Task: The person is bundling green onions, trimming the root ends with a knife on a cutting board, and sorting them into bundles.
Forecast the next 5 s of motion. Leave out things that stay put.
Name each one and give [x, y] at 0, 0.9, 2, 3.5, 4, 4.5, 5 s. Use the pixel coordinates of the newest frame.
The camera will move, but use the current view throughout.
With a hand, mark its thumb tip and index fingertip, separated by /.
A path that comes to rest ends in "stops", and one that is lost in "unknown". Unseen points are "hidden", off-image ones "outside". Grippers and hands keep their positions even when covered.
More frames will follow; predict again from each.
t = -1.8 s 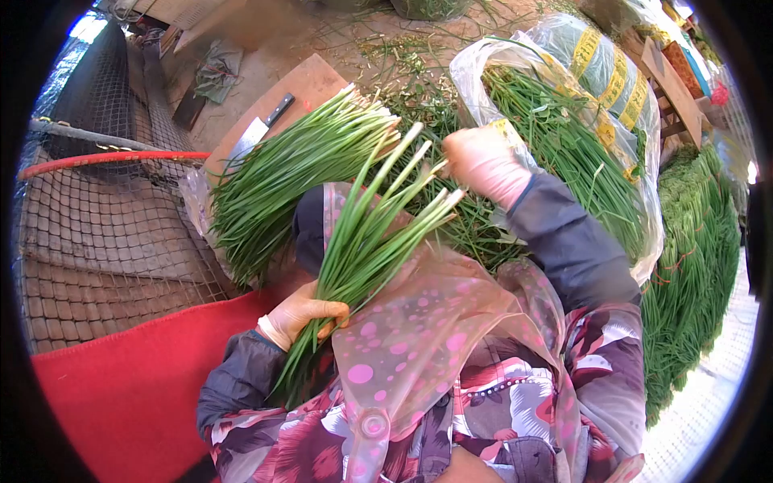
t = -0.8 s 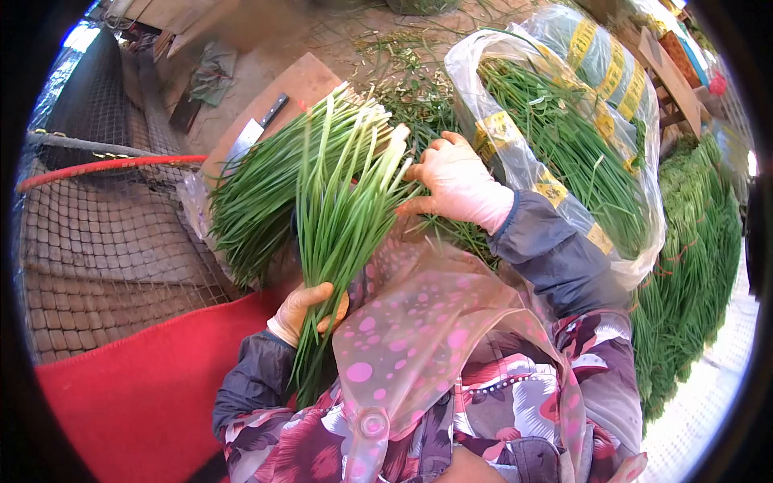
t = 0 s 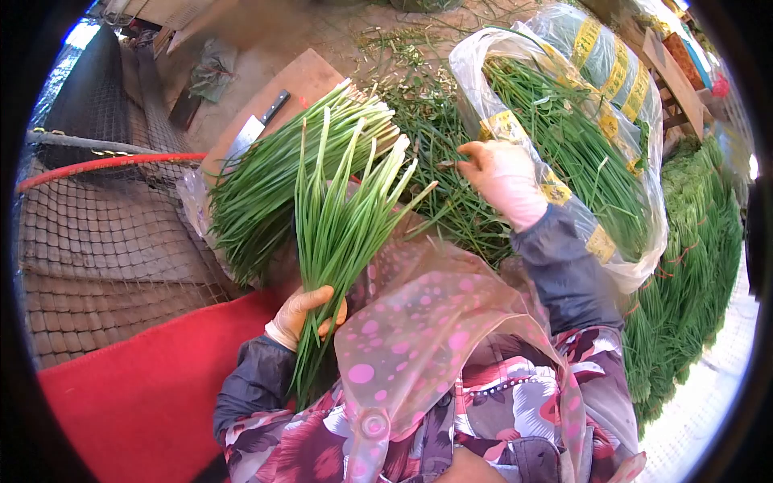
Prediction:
large bundle of green onions: [273, 167] [273, 167] [273, 167] [273, 167] [273, 167] [230, 136] [236, 147]
small handful of green onions: [332, 248] [296, 247] [273, 161] hidden hidden hidden hidden
red plastic tie: hidden hidden [341, 171] [302, 165] [319, 141] [321, 140] [325, 139]
left hand: [326, 287]/[348, 290] [288, 287]/[315, 292] [267, 186]/[259, 131] [307, 109]/[305, 108] [310, 111]/[309, 111] [300, 114]/[301, 113] [303, 114]/[304, 112]
right hand: [443, 169]/[448, 163] [407, 224]/[405, 199] [358, 181]/[360, 182] [292, 148]/[295, 144] [295, 138]/[303, 140] [296, 122]/[306, 126] [296, 125]/[306, 126]

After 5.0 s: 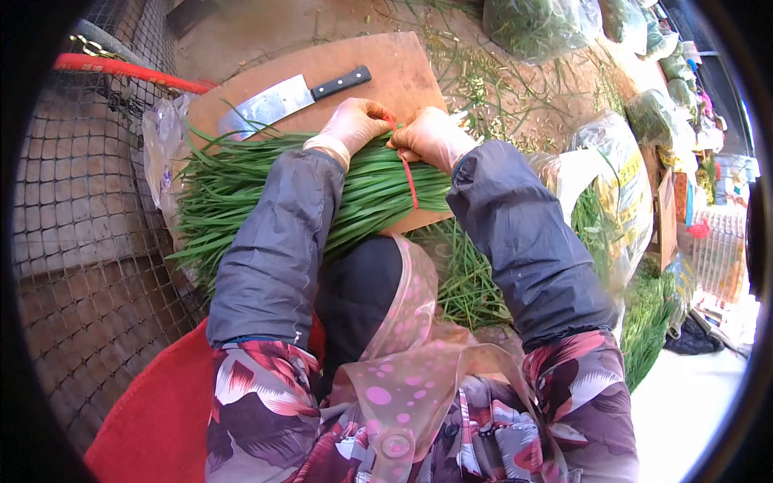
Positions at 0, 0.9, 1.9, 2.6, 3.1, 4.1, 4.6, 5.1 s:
large bundle of green onions: [356, 187] [350, 188] [354, 185] [380, 166] [466, 201] [403, 59] [510, 99] [465, 166]
red plastic tie: [408, 179] [409, 177] [411, 178] [404, 184] [442, 189] [432, 204] [426, 212] [381, 179]
left hand: [389, 126]/[388, 122] [383, 127]/[390, 124] [379, 126]/[382, 121] [414, 221]/[418, 218] [431, 273]/[427, 253] [340, 158]/[325, 129] [424, 193]/[405, 145] [372, 203]/[326, 136]
right hand: [383, 141]/[392, 149] [389, 143]/[402, 149] [388, 135]/[399, 144] [420, 227]/[419, 135] [485, 170]/[490, 123] [482, 241]/[477, 150] [439, 208]/[455, 143] [455, 236]/[437, 227]

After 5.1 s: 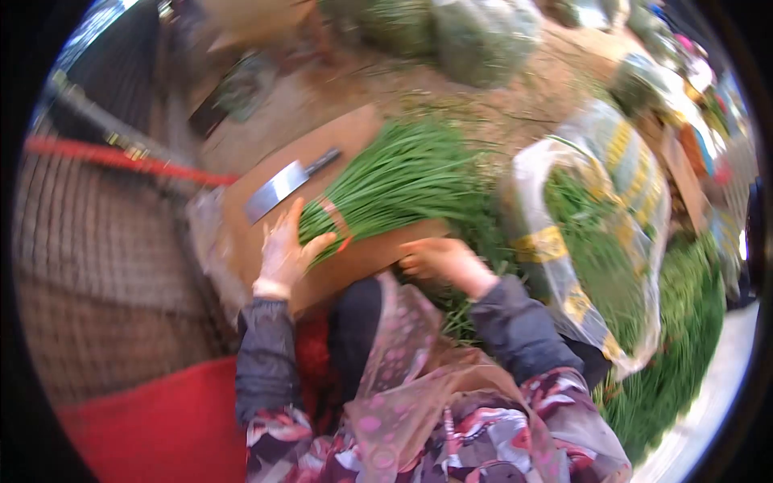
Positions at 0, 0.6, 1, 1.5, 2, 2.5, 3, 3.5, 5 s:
large bundle of green onions: [374, 193] [355, 193] [367, 194] [374, 200] [365, 192] [360, 197] [354, 206] [218, 234] [307, 242]
cleaver with black handle: [289, 181] [289, 181] [289, 181] [289, 181] [289, 181] [289, 181] [289, 181] [283, 181] [406, 225]
red plastic tie: [338, 221] [328, 217] [337, 228] [345, 240] [344, 239] [342, 239] [336, 227] [177, 231] [327, 227]
left hand: [332, 237]/[299, 201] [327, 265]/[301, 214] [342, 237]/[313, 188] [340, 240]/[319, 197] [337, 233]/[320, 202] [339, 246]/[316, 204] [307, 313]/[304, 299] [166, 247]/[177, 213] [390, 232]/[371, 196]
right hand: [416, 253]/[404, 251] [342, 246]/[335, 244] [345, 255]/[341, 256] [354, 253]/[350, 260] [319, 213]/[310, 221] [357, 229]/[376, 226] [381, 215]/[348, 181] [284, 192]/[279, 169] [449, 261]/[448, 248]

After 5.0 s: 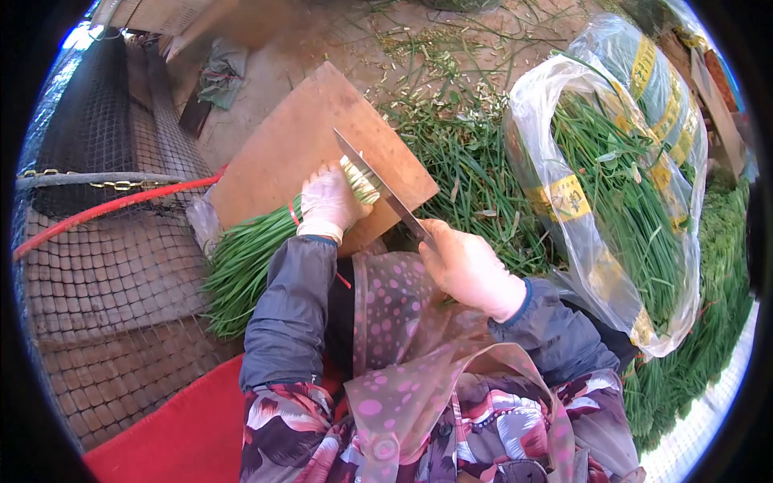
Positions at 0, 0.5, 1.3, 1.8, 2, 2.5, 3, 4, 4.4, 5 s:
large bundle of green onions: [275, 235] [277, 230] [271, 258] [322, 313] [346, 290] [360, 285] [373, 282] hidden outside outside
cleaver with black handle: [384, 191] [358, 171] [302, 159] [269, 159] [269, 159] [269, 159] [269, 159] hidden hidden hidden
red plastic tie: [294, 214] [296, 211] [245, 274] [322, 335] [347, 299] [371, 294] [391, 278] hidden outside [484, 480]
left hand: [367, 203]/[337, 167] [368, 200]/[340, 173] [273, 293]/[240, 242] [294, 336]/[314, 257] [314, 290]/[332, 245] [347, 289]/[359, 244] [361, 282]/[378, 244] unknown
right hand: [425, 240]/[425, 222] [380, 206]/[387, 202] [316, 162]/[311, 158] [321, 250]/[309, 165] [504, 204]/[496, 203] [717, 384]/[709, 394] [453, 458]/[442, 450] unknown

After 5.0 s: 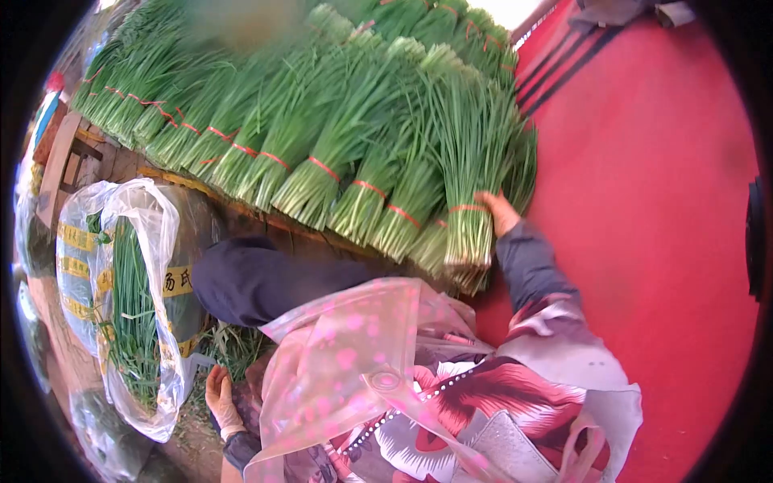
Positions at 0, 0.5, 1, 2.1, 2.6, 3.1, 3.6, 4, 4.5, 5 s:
large bundle of green onions: [469, 175] [522, 140] [503, 209] [517, 215] [512, 217] [517, 215] [511, 191] stops
red plastic tie: [466, 208] [523, 159] [500, 242] [507, 266] [502, 259] [508, 259] [501, 255] [492, 251] stops
right hand: [473, 186]/[477, 176] [548, 151]/[544, 138] [506, 230]/[527, 215] [495, 224]/[535, 198] [530, 213]/[536, 207] [539, 184]/[542, 185] [455, 204]/[464, 195] [486, 202]/[495, 219] [472, 210]/[475, 218] [445, 190]/[448, 185]

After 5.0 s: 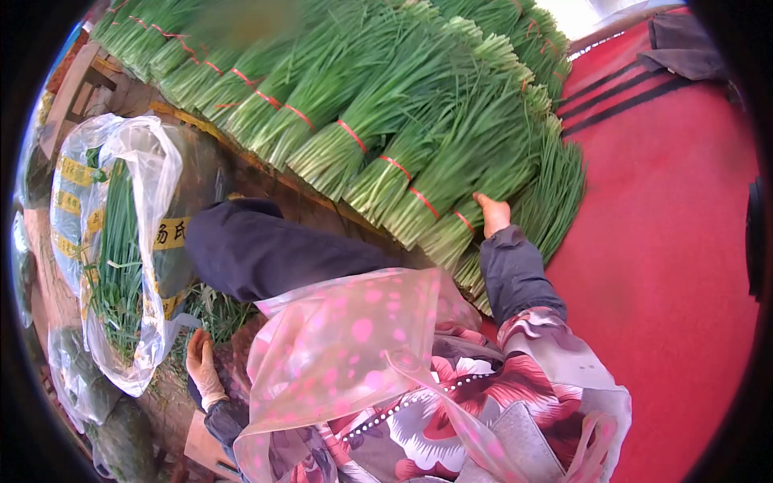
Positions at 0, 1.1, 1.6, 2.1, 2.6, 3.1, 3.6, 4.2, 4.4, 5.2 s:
tied bundle of green onions: [471, 263] [482, 251] [505, 214] [509, 215] [508, 217] [508, 217] hidden hidden hidden hidden
red plastic tie: hidden hidden hidden hidden hidden hidden hidden hidden [361, 399] [258, 466]
left hand: [205, 342]/[198, 331] [204, 334]/[198, 322] [205, 329]/[199, 318] [206, 332]/[200, 320] [204, 334]/[198, 323] [191, 347]/[187, 335] [308, 442]/[316, 438] [363, 409]/[365, 408] [359, 401]/[363, 398] [256, 472]/[250, 473]
right hand: [472, 187]/[476, 183] [499, 229]/[518, 234] [503, 227]/[510, 226] [519, 214]/[523, 211] [563, 238]/[553, 241] [569, 232]/[563, 238] [114, 337]/[103, 318] [199, 415]/[198, 405] [207, 419]/[207, 407] [187, 399]/[188, 392]

